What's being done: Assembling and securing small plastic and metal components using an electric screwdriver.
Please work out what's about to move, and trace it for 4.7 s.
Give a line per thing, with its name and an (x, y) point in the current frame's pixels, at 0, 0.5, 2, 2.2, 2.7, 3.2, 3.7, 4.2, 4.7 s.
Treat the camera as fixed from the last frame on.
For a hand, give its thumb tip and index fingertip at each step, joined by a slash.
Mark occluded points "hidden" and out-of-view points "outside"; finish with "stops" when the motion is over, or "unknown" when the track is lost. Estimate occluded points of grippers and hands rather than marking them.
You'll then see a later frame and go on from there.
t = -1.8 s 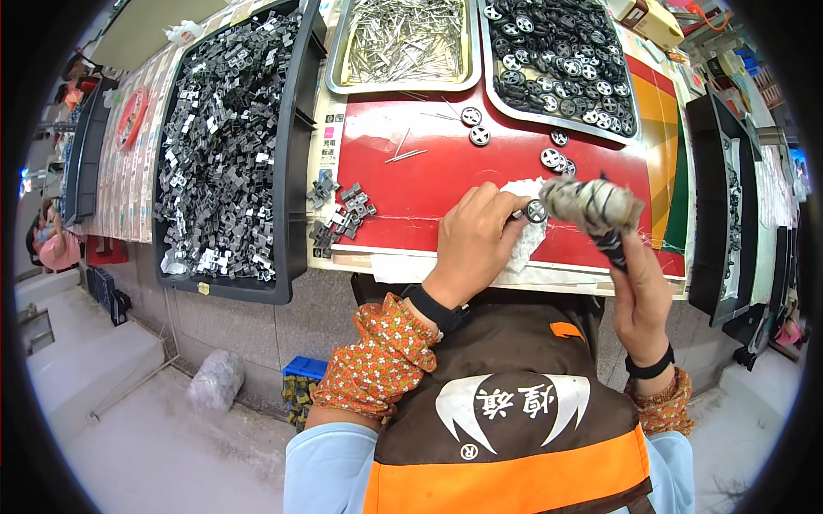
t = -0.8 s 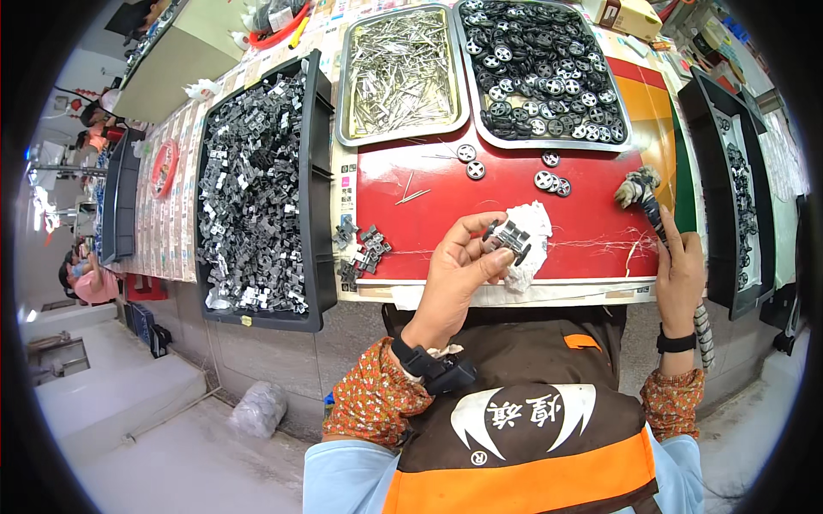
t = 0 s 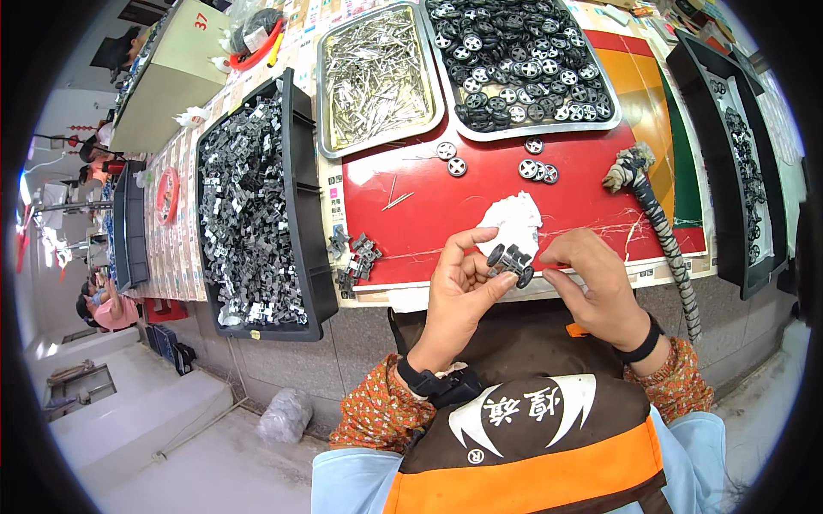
tape-wrapped hammer: (648, 202) (648, 202) (638, 195) (651, 197) (593, 233) (564, 233) (566, 226) (637, 183) (656, 196)
small black chassis with wheels fitted: (511, 263) (516, 270) (512, 225) (514, 224) (514, 222) (514, 224) (515, 224) (502, 226) (508, 252)
left hand: (513, 276)/(491, 230) (515, 284)/(493, 234) (507, 237)/(503, 219) (509, 236)/(503, 218) (507, 233)/(504, 218) (510, 235)/(507, 220) (507, 234)/(504, 219) (500, 239)/(501, 221) (491, 266)/(516, 255)
right hand: (553, 273)/(552, 259) (545, 281)/(541, 267) (627, 203)/(632, 182) (655, 213)/(662, 190) (607, 251)/(601, 196) (589, 246)/(574, 194) (584, 247)/(563, 194) (643, 209)/(643, 159) (598, 244)/(598, 215)

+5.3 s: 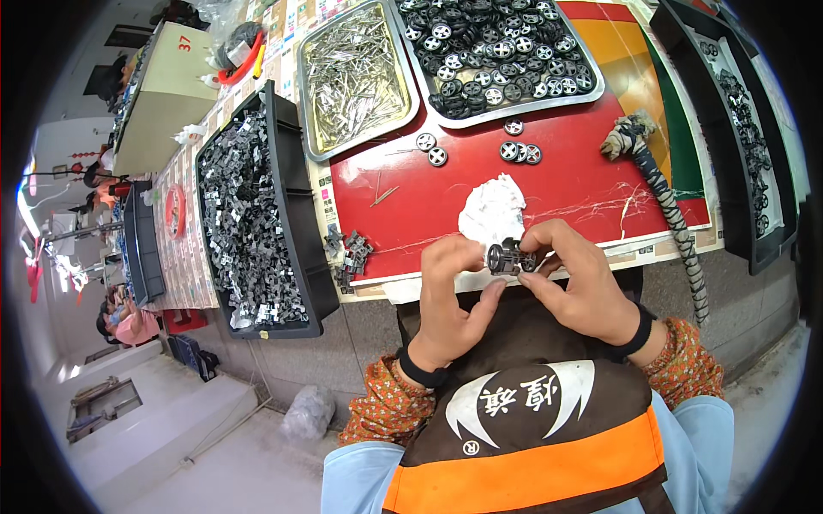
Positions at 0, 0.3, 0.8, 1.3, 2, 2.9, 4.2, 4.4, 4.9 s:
small black chassis with wheels fitted: (512, 258) (509, 267) (504, 270) (502, 270) (770, 176) hidden hidden hidden hidden
small dark grey chassis bracket: hidden hidden hidden hidden hidden (363, 251) (415, 244) (448, 260) (473, 281)
thin metal axle pin: hidden hidden hidden hidden hidden hidden (476, 245) (480, 256) (493, 279)
left hand: (494, 283)/(479, 248) (506, 292)/(496, 236) (499, 286)/(491, 244) (496, 286)/(490, 246) (457, 262)/(454, 233) (356, 239)/(359, 226) (415, 253)/(413, 227) (452, 271)/(452, 238) (479, 296)/(487, 261)
right hand: (527, 277)/(527, 245) (529, 280)/(527, 249) (522, 291)/(523, 259) (517, 292)/(525, 261) (769, 169)/(776, 155) (427, 140)/(423, 139) (502, 249)/(492, 241) (509, 258)/(496, 247) (519, 275)/(503, 263)

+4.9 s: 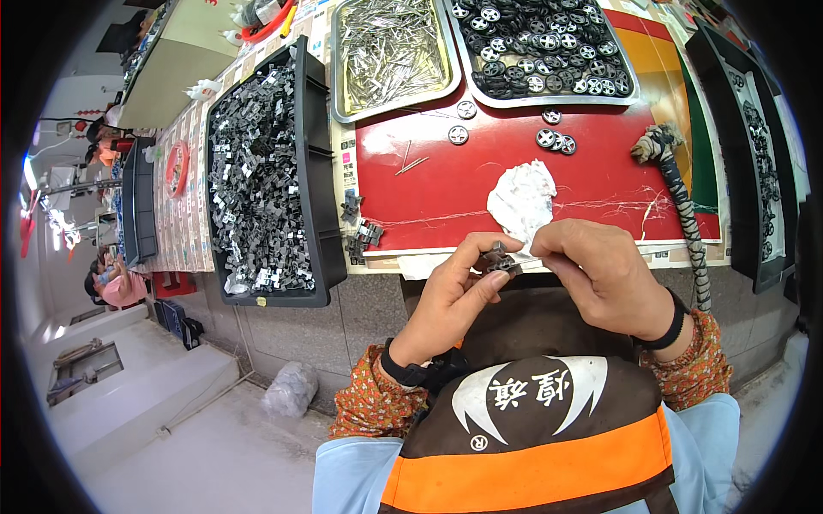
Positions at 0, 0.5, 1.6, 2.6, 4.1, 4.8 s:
small dark grey chassis bracket: (498, 262) (508, 271) (512, 272) (517, 259) (484, 222) (504, 218)
thin metal axle pin: (526, 260) (536, 271) (531, 280) (528, 261) (482, 227) hidden
black wheel with silver spokes: (556, 141) (556, 141) (556, 141) (556, 141) hidden (518, 222)
left hand: (503, 278)/(514, 243) (512, 287)/(528, 243) (525, 287)/(527, 245) (521, 269)/(520, 238) (481, 235)/(468, 207) (499, 235)/(485, 204)
right hand: (551, 259)/(540, 243) (558, 268)/(555, 257) (557, 283)/(564, 278) (543, 260)/(546, 266) (551, 131)/(555, 131) (528, 216)/(523, 223)

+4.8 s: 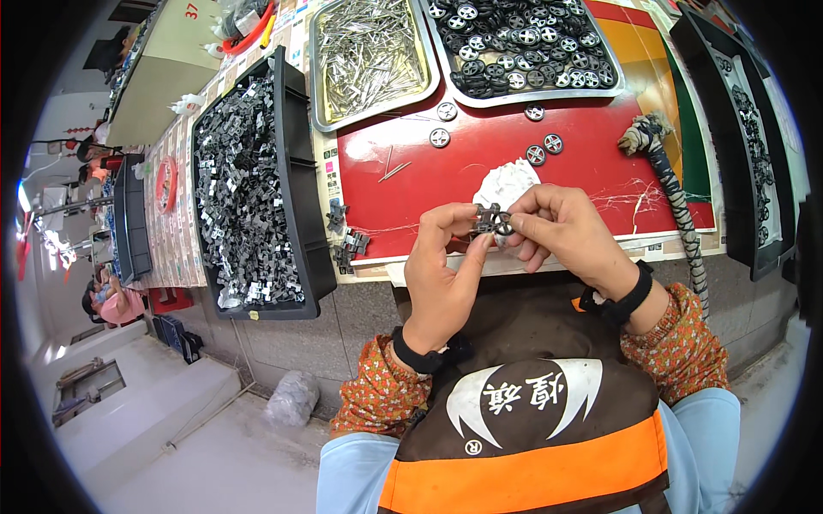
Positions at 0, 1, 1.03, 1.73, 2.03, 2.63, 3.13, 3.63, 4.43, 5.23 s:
small dark grey chassis bracket: (490, 221) (504, 194) (505, 194) (501, 193) (506, 197) (509, 198) (512, 200) (516, 193) (521, 186) (526, 182)
black wheel with silver spokes: (504, 224) (514, 199) (515, 198) (511, 197) (514, 200) (516, 199) (519, 200) hidden hidden hidden
black wheel with silver spokes: (535, 155) (535, 155) (535, 155) (535, 155) (535, 155) (535, 155) (535, 155) (536, 160) (539, 178) (538, 177)
left hand: (486, 238)/(469, 207) (501, 208)/(495, 184) (500, 208)/(494, 185) (493, 206)/(489, 189) (498, 208)/(502, 194) (504, 205)/(506, 194) (511, 204)/(510, 193) (515, 201)/(514, 187) (522, 194)/(513, 176) (524, 193)/(519, 178)
right hand: (514, 217)/(510, 224) (531, 208)/(536, 199) (531, 208)/(536, 199) (528, 210)/(531, 196) (529, 211)/(532, 196) (530, 210)/(533, 196) (557, 154)/(554, 144) (545, 168)/(543, 154) (550, 187)/(544, 178) (551, 183)/(543, 175)

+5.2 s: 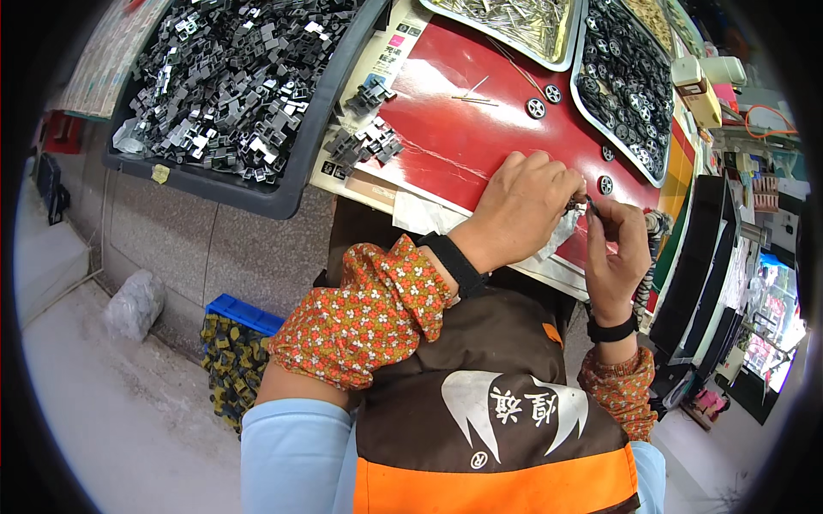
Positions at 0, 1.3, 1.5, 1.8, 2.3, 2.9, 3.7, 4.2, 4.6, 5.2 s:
small dark grey chassis bracket: (575, 200) (546, 197) (542, 196) (543, 198) (553, 207) (577, 206) (576, 208) (574, 207) (569, 207) (557, 204)
black wheel with silver spokes: (590, 204) (585, 219) (585, 219) (585, 219) (587, 219) (590, 205) (588, 210) (584, 209) (581, 210) (570, 207)
left hand: (562, 207)/(576, 194) (532, 201)/(550, 189) (528, 199)/(546, 186) (530, 202)/(548, 192) (545, 209)/(559, 199) (564, 208)/(571, 198) (563, 207)/(569, 200) (562, 206)/(568, 200) (557, 209)/(564, 202) (549, 209)/(556, 199)
right hand: (596, 216)/(600, 206) (558, 252)/(561, 239) (552, 253)/(556, 239) (550, 256)/(556, 235) (584, 233)/(592, 213) (597, 215)/(601, 204) (589, 225)/(596, 206) (585, 228)/(592, 204) (618, 243)/(629, 219) (646, 276)/(663, 257)

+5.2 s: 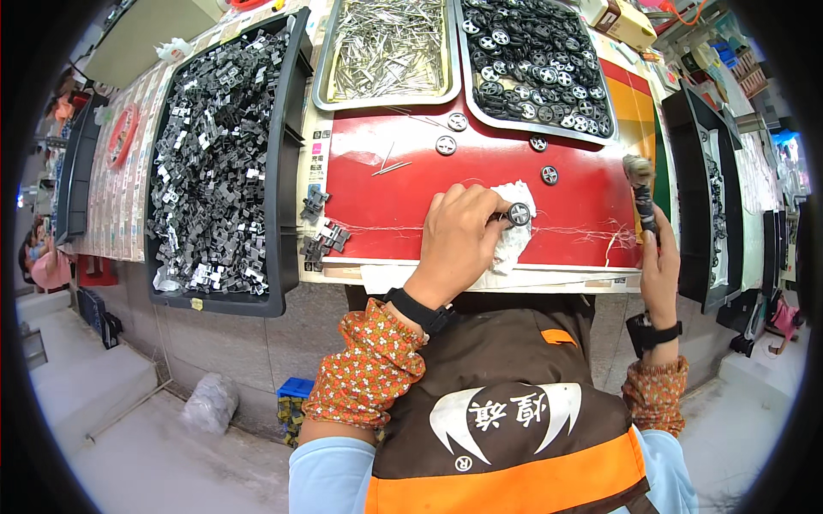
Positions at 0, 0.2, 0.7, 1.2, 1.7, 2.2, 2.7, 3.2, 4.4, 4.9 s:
tape-wrapped hammer: (644, 206) (612, 245) (582, 222) (603, 228) (564, 233) (633, 201) (626, 210) (634, 212) stops
small dark grey chassis bracket: (507, 216) (504, 214) (503, 215) (506, 214) (497, 214) (488, 211) (491, 238) (503, 254) (500, 259) (513, 229)
black wheel with silver spokes: hidden hidden hidden hidden hidden (471, 204) (471, 226) (487, 253) (483, 253) hidden
black wheel with silver spokes: (518, 213) (516, 213) (516, 213) (517, 213) (513, 220) (507, 228) (503, 259) (518, 270) (516, 278) (518, 233)
left hand: (502, 223)/(502, 212) (497, 223)/(498, 211) (499, 223)/(498, 211) (499, 222)/(499, 211) (497, 223)/(497, 212) (490, 228)/(481, 198) (489, 257)/(475, 215) (500, 270)/(485, 231) (502, 273)/(483, 230) (503, 267)/(498, 208)
right hand: (644, 236)/(655, 207) (616, 262)/(626, 215) (594, 253)/(589, 199) (593, 253)/(598, 199) (583, 259)/(584, 208) (638, 228)/(645, 189) (628, 234)/(636, 198) (523, 293)/(522, 259) (521, 297)/(532, 262) (524, 240)/(526, 239)

